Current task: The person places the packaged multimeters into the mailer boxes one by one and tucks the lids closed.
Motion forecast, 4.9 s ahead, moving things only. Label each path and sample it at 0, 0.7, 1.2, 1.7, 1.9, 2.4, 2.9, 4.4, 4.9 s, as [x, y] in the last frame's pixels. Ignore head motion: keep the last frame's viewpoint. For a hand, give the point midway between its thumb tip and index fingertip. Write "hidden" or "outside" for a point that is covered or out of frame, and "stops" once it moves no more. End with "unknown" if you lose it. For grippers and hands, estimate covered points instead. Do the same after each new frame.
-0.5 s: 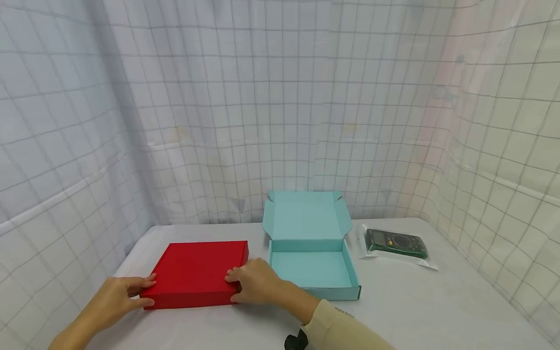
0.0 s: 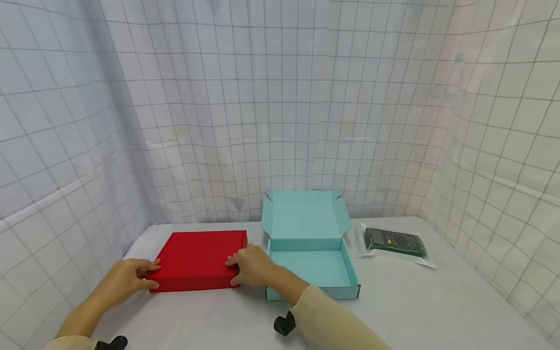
red mailer box: [200, 261] [202, 248] stops
left hand: [152, 275] [159, 261] [158, 261] [158, 252] [162, 249] [174, 243] [196, 237] [251, 251] [259, 257]
right hand: [218, 272] [221, 258] [221, 257] [224, 251] [228, 248] [241, 241] [256, 235] [309, 226] [329, 224]

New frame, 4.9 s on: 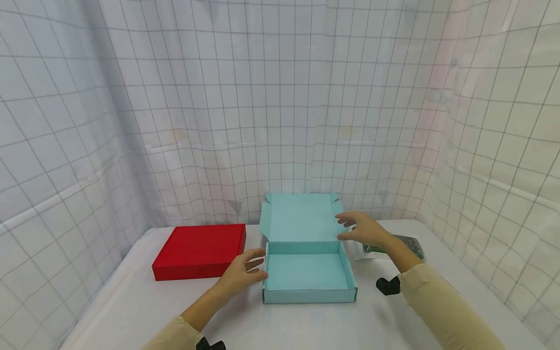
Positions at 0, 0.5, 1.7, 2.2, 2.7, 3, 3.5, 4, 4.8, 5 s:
green multimeter in plastic bag: [394, 247] [394, 247] [394, 247] [392, 244] [393, 244] [394, 243] [396, 241] [397, 240] [396, 228] [391, 227]
left hand: [257, 260] [260, 267] [259, 271] stops
right hand: [327, 226] [346, 226] [368, 233] [370, 244] [372, 245] [372, 245] [376, 241] [376, 239] [372, 227] [368, 225]

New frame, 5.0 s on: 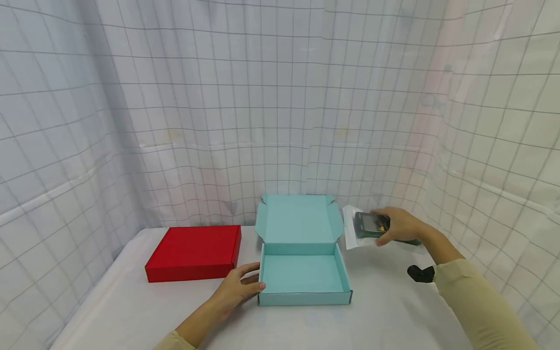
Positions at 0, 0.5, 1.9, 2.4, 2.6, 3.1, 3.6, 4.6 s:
green multimeter in plastic bag: [386, 228] [373, 228] [321, 256] [310, 260] [306, 261] [301, 264] [302, 268] [303, 272]
right hand: [363, 227] [350, 228] [297, 257] [286, 262] [283, 263] [277, 265] [277, 269] [280, 272]

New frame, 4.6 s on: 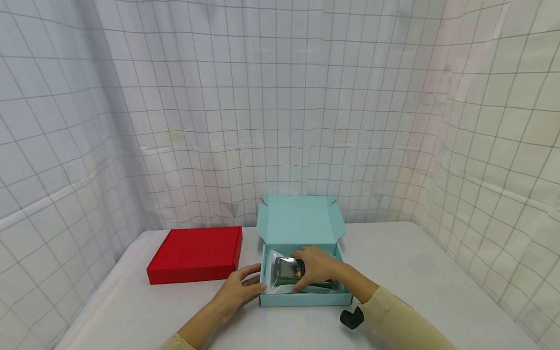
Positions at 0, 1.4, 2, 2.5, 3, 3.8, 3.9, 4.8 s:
left hand: [257, 275] [256, 275] [256, 274] [250, 258] [243, 237] [249, 220] [249, 220] [251, 224]
right hand: [281, 272] [285, 266] [291, 251] [306, 237] [320, 224] [333, 214] [333, 214] [333, 221]

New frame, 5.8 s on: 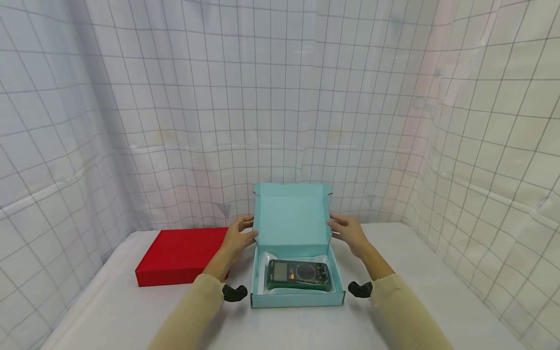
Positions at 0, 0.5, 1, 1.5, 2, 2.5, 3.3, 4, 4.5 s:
left hand: [248, 224] [250, 222] [250, 224] [250, 230] [250, 233] [251, 235] [251, 240] [251, 245] [249, 246]
right hand: [318, 218] [319, 218] [319, 221] [318, 227] [319, 229] [319, 230] [320, 237] [322, 243] [322, 246]

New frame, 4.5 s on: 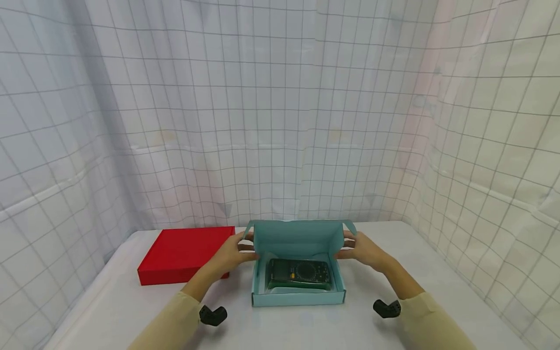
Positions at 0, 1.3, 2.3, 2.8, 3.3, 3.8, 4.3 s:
light blue mailer box: [298, 263] [299, 272] stops
left hand: [250, 246] [245, 250] [245, 256] [245, 260] [246, 262] [246, 267] [247, 270]
right hand: [322, 245] [330, 254] [331, 257] [331, 260] [331, 262] [330, 268] [329, 272]

